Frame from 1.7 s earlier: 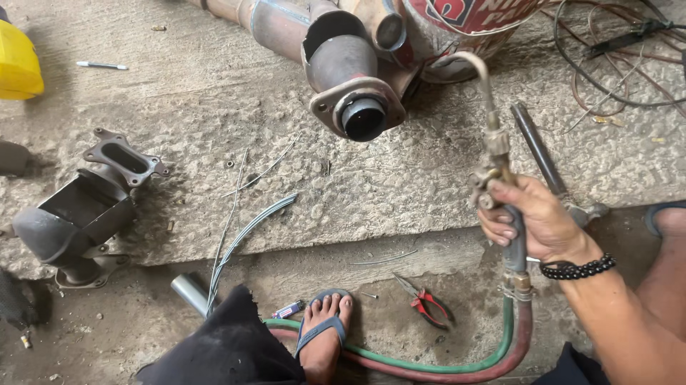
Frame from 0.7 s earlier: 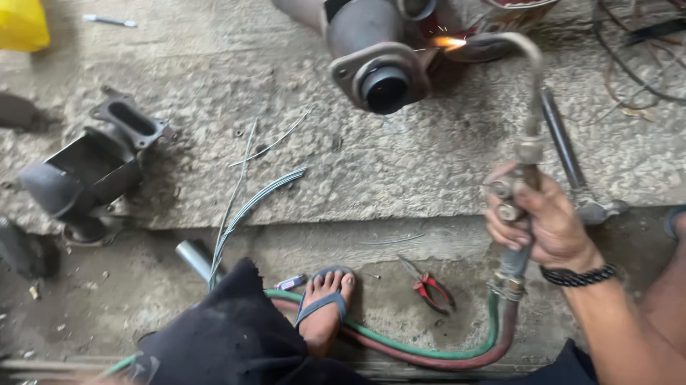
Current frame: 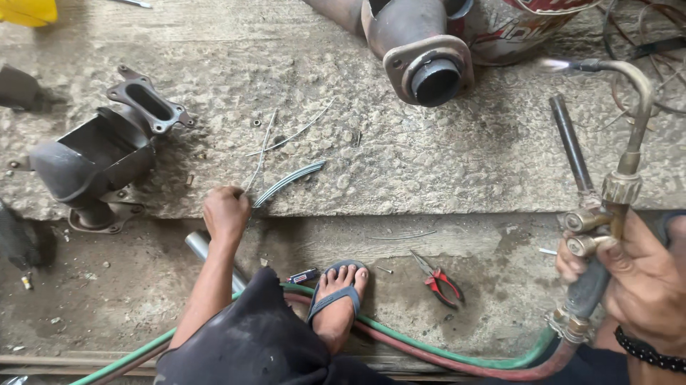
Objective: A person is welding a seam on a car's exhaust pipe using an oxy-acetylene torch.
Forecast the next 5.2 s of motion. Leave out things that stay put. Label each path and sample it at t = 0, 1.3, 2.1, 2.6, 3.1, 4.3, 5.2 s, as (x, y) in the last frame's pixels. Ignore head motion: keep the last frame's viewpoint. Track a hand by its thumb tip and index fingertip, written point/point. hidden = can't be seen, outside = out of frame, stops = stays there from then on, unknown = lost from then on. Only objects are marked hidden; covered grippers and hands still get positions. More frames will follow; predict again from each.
brass oxy-acetylene torch with hoses: (614, 214) (500, 195) (499, 187) (501, 185) (490, 182) stops
long thin filler wire: (251, 182) (364, 228) (375, 190) (379, 189) (376, 187) (373, 182) (376, 179)
left hand: (243, 202)/(244, 199) (365, 249)/(367, 244) (357, 209)/(365, 229) (355, 219)/(372, 227) (354, 217)/(367, 225) (341, 209)/(329, 216) (341, 205)/(341, 216)
right hand: (606, 253)/(580, 228) (483, 216)/(482, 214) (482, 205)/(505, 226) (482, 198)/(497, 229) (475, 197)/(492, 230) (471, 200)/(482, 218) (471, 198)/(491, 223)

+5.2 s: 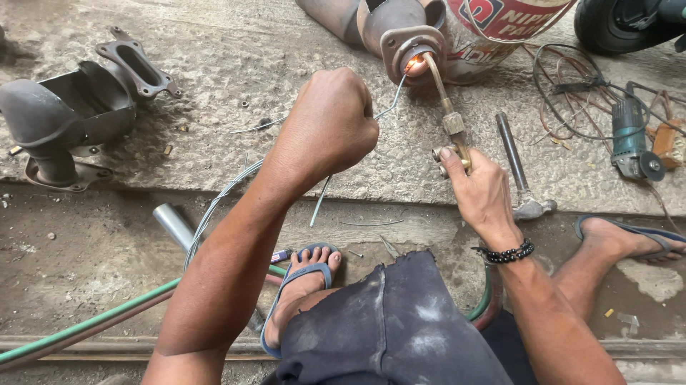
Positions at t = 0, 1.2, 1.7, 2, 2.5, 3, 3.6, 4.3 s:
left hand: (348, 134)/(348, 143) (350, 131)/(347, 140) (349, 130)/(348, 141) (352, 130)/(354, 143) (358, 130)/(354, 139) (357, 128)/(354, 138) (352, 123)/(359, 132) (354, 116)/(355, 126)

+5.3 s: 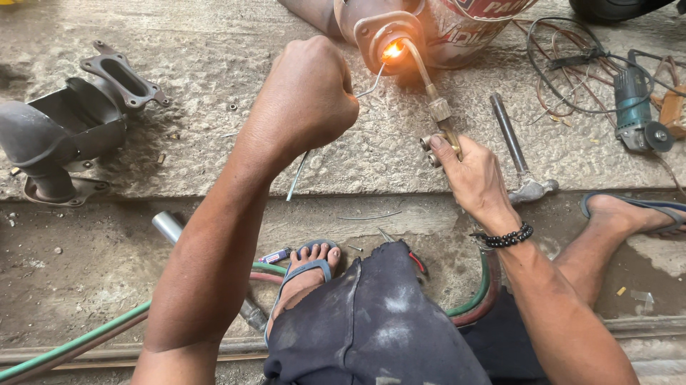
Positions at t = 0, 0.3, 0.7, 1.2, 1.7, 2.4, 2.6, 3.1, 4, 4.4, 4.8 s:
long thin filler wire: (358, 96) (358, 95) (356, 96) (357, 101) (334, 77) (336, 85) (342, 94) (337, 88) (340, 79) (339, 74) (344, 71)
left hand: (328, 107)/(340, 116) (327, 107)/(338, 116) (329, 106)/(345, 112) (343, 120)/(360, 129) (350, 83)/(356, 74) (348, 88)/(349, 77) (359, 96)/(356, 84) (344, 90)/(350, 82) (349, 79)/(355, 76) (350, 75)/(356, 70) (355, 74)/(363, 64)
right hand: (435, 146)/(443, 170) (437, 146)/(450, 173) (437, 147)/(451, 174) (449, 149)/(454, 172) (443, 149)/(452, 175) (433, 150)/(446, 174) (431, 150)/(456, 175) (433, 147)/(446, 173) (436, 145)/(450, 172) (438, 148)/(431, 163) (438, 145)/(435, 175)

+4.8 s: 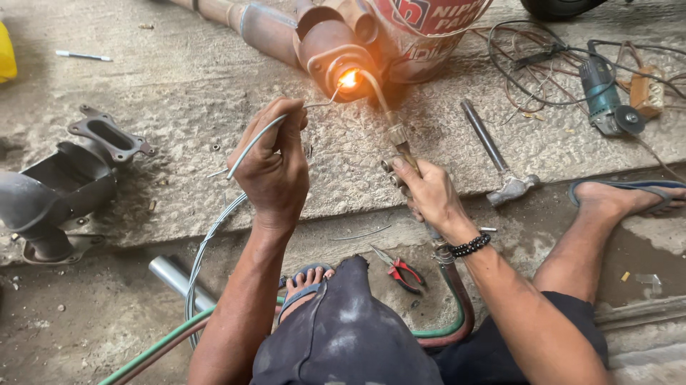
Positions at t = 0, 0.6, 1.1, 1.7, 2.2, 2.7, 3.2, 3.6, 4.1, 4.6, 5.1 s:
long thin filler wire: (285, 115) (287, 111) (289, 107) (291, 107) (292, 108) (290, 109) (293, 108) (293, 107) (294, 106) (301, 102) (301, 100)
left hand: (296, 116)/(301, 107) (298, 114)/(305, 105) (298, 111)/(305, 102) (301, 111)/(308, 101) (301, 108)/(308, 97) (301, 109)/(308, 98) (304, 107)/(309, 98) (302, 107)/(309, 97) (304, 104)/(311, 96) (309, 102)/(316, 94) (311, 100)/(318, 93)

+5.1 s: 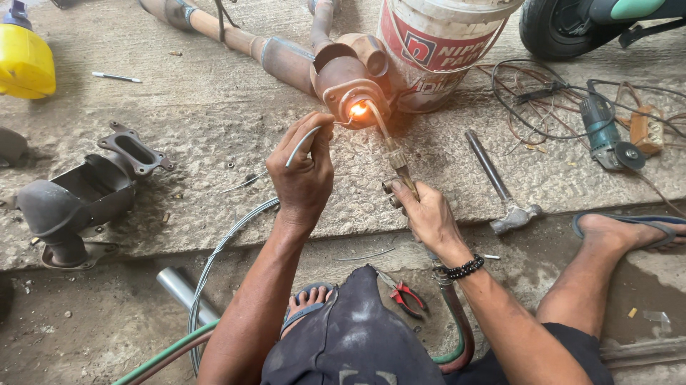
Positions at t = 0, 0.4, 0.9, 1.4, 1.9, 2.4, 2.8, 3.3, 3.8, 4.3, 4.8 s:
long thin filler wire: (318, 127) (317, 116) (325, 98) stops
left hand: (327, 128)/(334, 122) (324, 115)/(338, 111) (341, 101)/(352, 104) stops

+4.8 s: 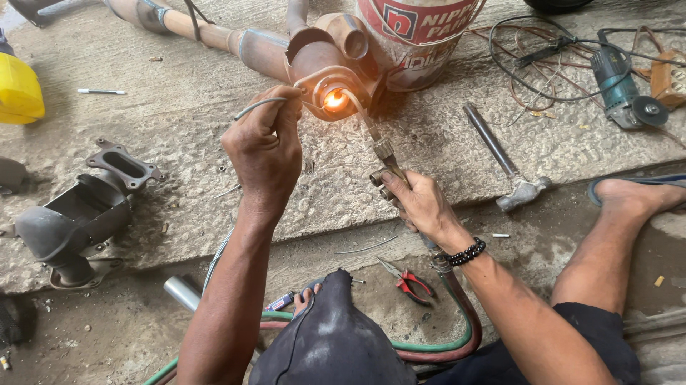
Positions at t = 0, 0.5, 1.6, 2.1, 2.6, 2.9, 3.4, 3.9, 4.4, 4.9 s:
brass oxy-acetylene torch with hoses: (391, 165) (392, 165) (391, 166) (391, 165) (389, 165) (389, 165) (389, 164) (390, 166) (380, 173) (385, 171)
long thin filler wire: (279, 98) (279, 97) (286, 94) (289, 96) (293, 94) (288, 95) (288, 95) (289, 99) (294, 96) (295, 94)
left hand: (292, 98)/(305, 96) (291, 98)/(302, 94) (298, 93)/(308, 92) (301, 95)/(311, 95) (303, 94)/(315, 92) (298, 95)/(311, 94) (300, 96)/(310, 94) (302, 99)/(310, 97) (306, 95)/(312, 96) (309, 95)/(315, 94)
right hand: (389, 176)/(394, 202) (388, 175)/(391, 204) (385, 177)/(390, 206) (387, 174)/(391, 203) (388, 177)/(392, 203) (385, 173)/(390, 203) (384, 176)/(389, 204) (382, 175)/(384, 203) (372, 181)/(367, 210) (379, 179)/(373, 209)

